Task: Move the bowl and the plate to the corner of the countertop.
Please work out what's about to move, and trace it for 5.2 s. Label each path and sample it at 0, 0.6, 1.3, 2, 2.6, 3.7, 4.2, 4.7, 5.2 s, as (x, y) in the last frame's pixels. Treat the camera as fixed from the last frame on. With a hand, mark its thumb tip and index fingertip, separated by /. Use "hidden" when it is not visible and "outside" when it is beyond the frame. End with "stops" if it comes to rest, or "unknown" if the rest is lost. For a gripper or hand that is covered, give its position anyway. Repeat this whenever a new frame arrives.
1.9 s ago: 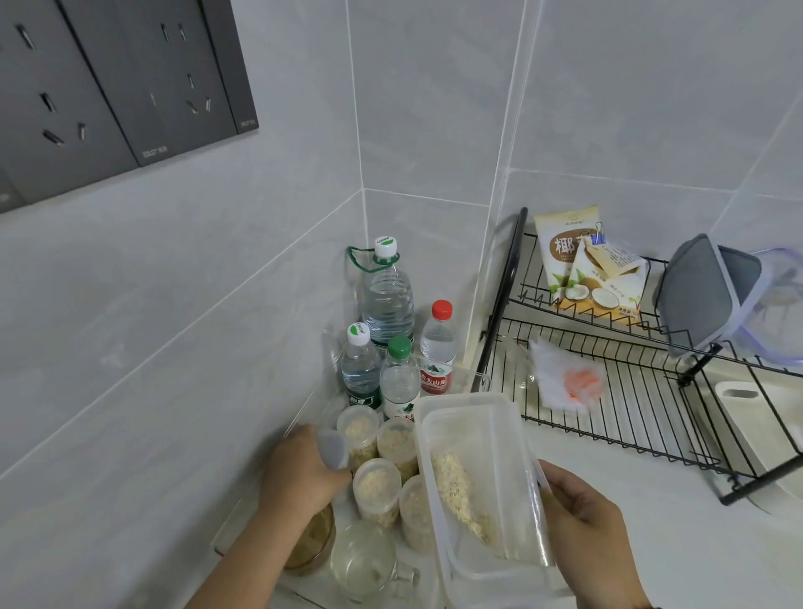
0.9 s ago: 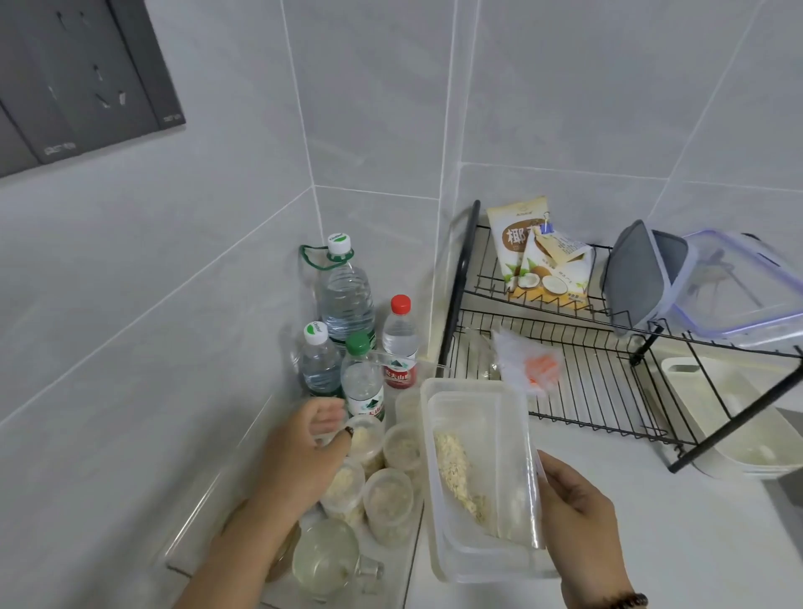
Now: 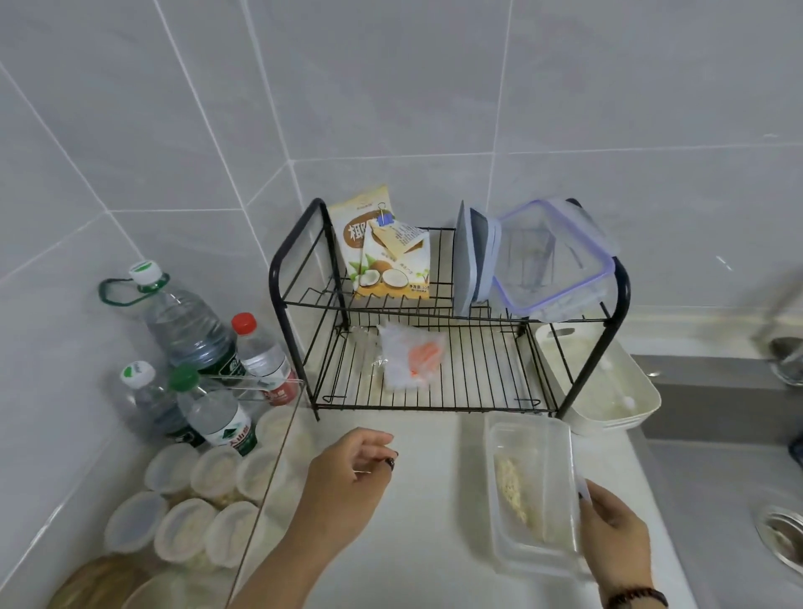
clear rectangular container with oats: (533, 493) (539, 504) (535, 510) (535, 510) (535, 510) hidden hidden hidden hidden
left hand: (384, 465)/(395, 443) (411, 494)/(423, 468) (414, 531)/(426, 509) outside unknown
right hand: (569, 488)/(561, 483) (582, 508)/(575, 495) (635, 536)/(629, 513) outside unknown

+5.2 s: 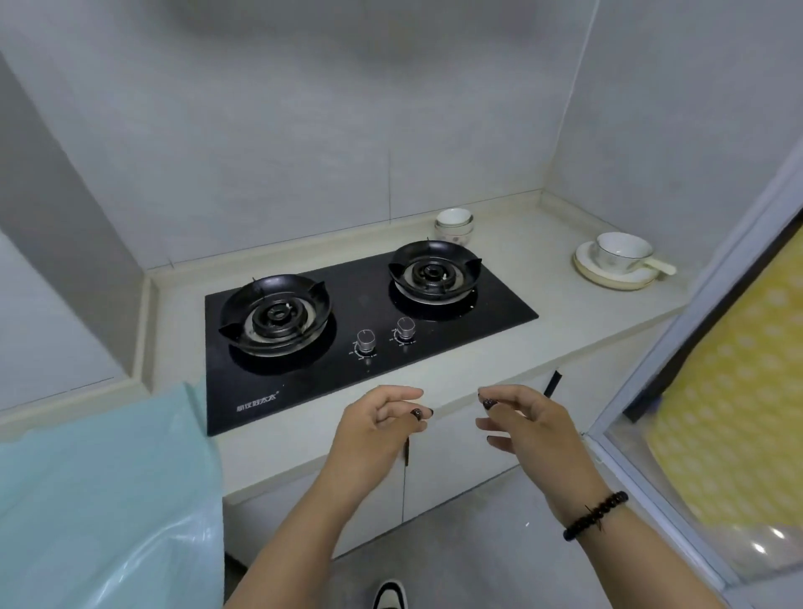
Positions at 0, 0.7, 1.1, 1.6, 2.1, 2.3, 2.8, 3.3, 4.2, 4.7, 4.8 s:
nested white bowls with thin dark rims: (621, 252) (621, 252) (621, 252) (621, 252) (621, 252) (621, 252) (609, 265) (600, 276) (523, 315) (517, 332) (517, 333)
left hand: (414, 420)/(425, 399) (460, 287)/(470, 275) (547, 272)/(553, 261) (603, 258)/(606, 247) (598, 236)/(601, 230) (605, 235)/(601, 228) (617, 236)/(600, 241) (613, 228)/(615, 235) (544, 244)/(550, 248) (541, 254)/(545, 255) (541, 254)/(547, 253)
right hand: (492, 408)/(478, 395) (523, 293)/(512, 285) (599, 270)/(589, 264) (650, 254)/(642, 250) (646, 227)/(640, 223) (650, 223)/(645, 221) (634, 241)/(631, 231) (629, 241)/(626, 235) (563, 255)/(562, 251) (561, 262)/(557, 256) (561, 263)/(557, 257)

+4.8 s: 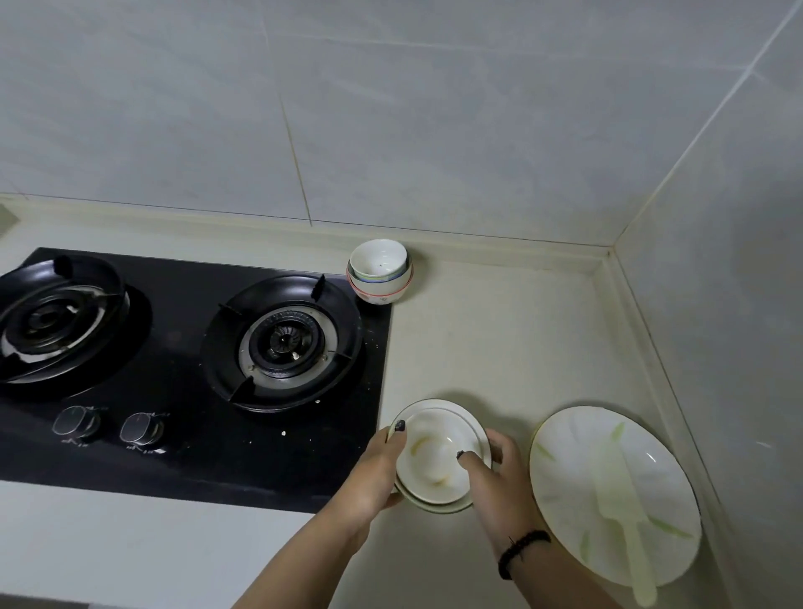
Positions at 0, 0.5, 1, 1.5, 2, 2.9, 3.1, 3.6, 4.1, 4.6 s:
nested white bowls with thin dark rims: (438, 455) (440, 483) stops
stack of small bowls with red and green bands: (379, 271) (379, 271) (379, 271) (383, 269) (386, 265) (449, 387) (444, 425) (442, 445) (441, 449) (440, 451)
left hand: (407, 430)/(424, 432) (373, 374)/(379, 366) (350, 248)/(345, 246) (362, 242)/(353, 263) (363, 238)/(360, 251) (404, 354)/(415, 371) (410, 389)/(417, 407) (409, 416)/(414, 418) (421, 420)/(421, 405) (426, 431)/(410, 402)
right hand: (461, 454)/(472, 431) (467, 373)/(483, 357) (416, 261)/(428, 264) (398, 265)/(400, 271) (389, 268)/(396, 264) (454, 387)/(466, 376) (443, 431)/(463, 413) (435, 451)/(462, 428) (437, 458)/(454, 441) (444, 454)/(457, 459)

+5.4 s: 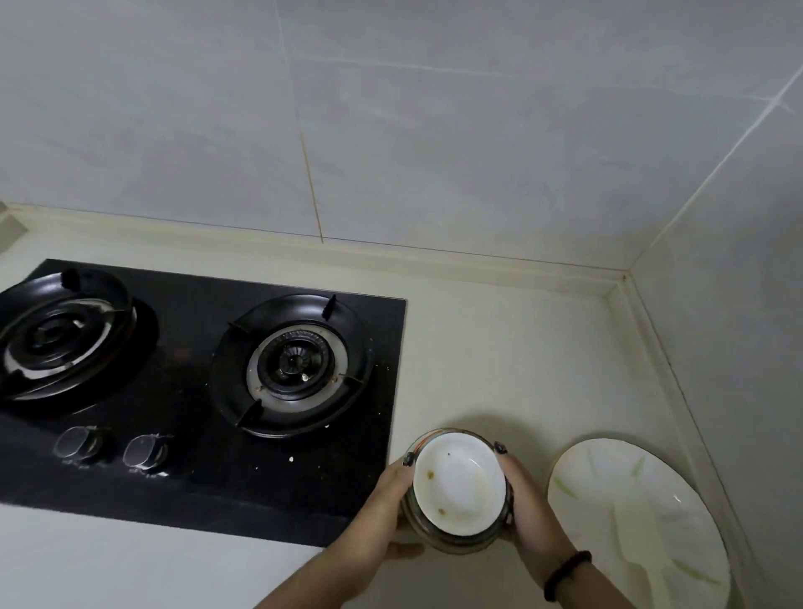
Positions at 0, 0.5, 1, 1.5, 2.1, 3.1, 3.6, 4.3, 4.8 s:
nested white bowls with thin dark rims: (457, 540) (447, 529) outside outside outside hidden hidden hidden hidden
stack of small bowls with red and green bands: (458, 487) (443, 500) outside outside hidden hidden hidden hidden hidden
left hand: (417, 459)/(429, 461) (401, 491)/(420, 486) outside unknown
right hand: (487, 448)/(469, 456) (455, 445)/(442, 462) (246, 598)/outside outside unknown

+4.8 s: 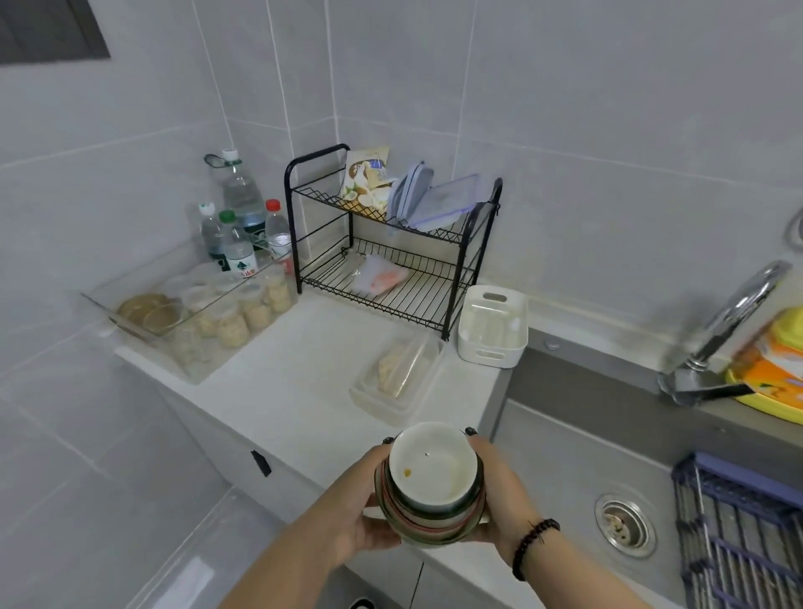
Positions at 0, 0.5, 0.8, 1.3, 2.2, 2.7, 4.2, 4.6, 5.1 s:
nested white bowls with thin dark rims: (430, 535) (438, 461) (436, 457) (431, 460) (427, 454) (427, 454) hidden hidden hidden
stack of small bowls with red and green bands: (432, 475) (444, 418) (445, 414) (439, 417) (437, 421) (437, 421) hidden hidden hidden
left hand: (405, 442)/(411, 477) (418, 394)/(430, 415) (418, 397)/(430, 412) (411, 406)/(423, 420) (439, 456)/(451, 467) (458, 518)/(470, 529) unknown
right hand: (458, 433)/(443, 459) (466, 388)/(451, 404) (467, 393)/(453, 397) (459, 391)/(446, 399) (548, 468)/(532, 465) (606, 600)/(586, 579) unknown

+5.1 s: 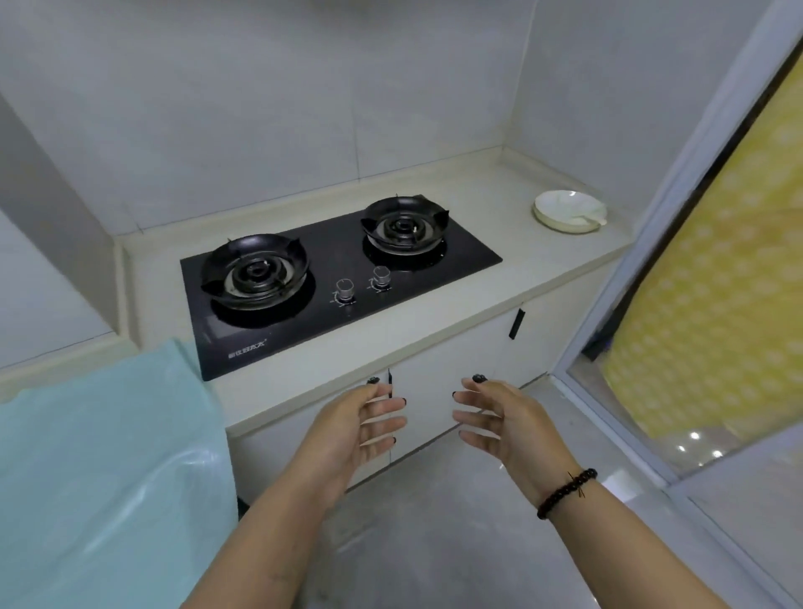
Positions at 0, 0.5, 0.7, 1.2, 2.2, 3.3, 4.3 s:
white and green plate with plastic spatula: (570, 211) (570, 211) (570, 211) (570, 211) (570, 211) (569, 210) (570, 191)
left hand: (374, 384)/(394, 388) (450, 299)/(462, 308) (489, 272)/(498, 280) (556, 231)/(562, 240) (545, 195)/(545, 200) (546, 199)/(540, 204) (548, 181)/(553, 185)
right hand: (472, 382)/(459, 386) (529, 309)/(518, 312) (559, 277)/(547, 282) (616, 230)/(606, 230) (608, 191)/(607, 194) (590, 205)/(589, 207) (588, 186)/(584, 185)

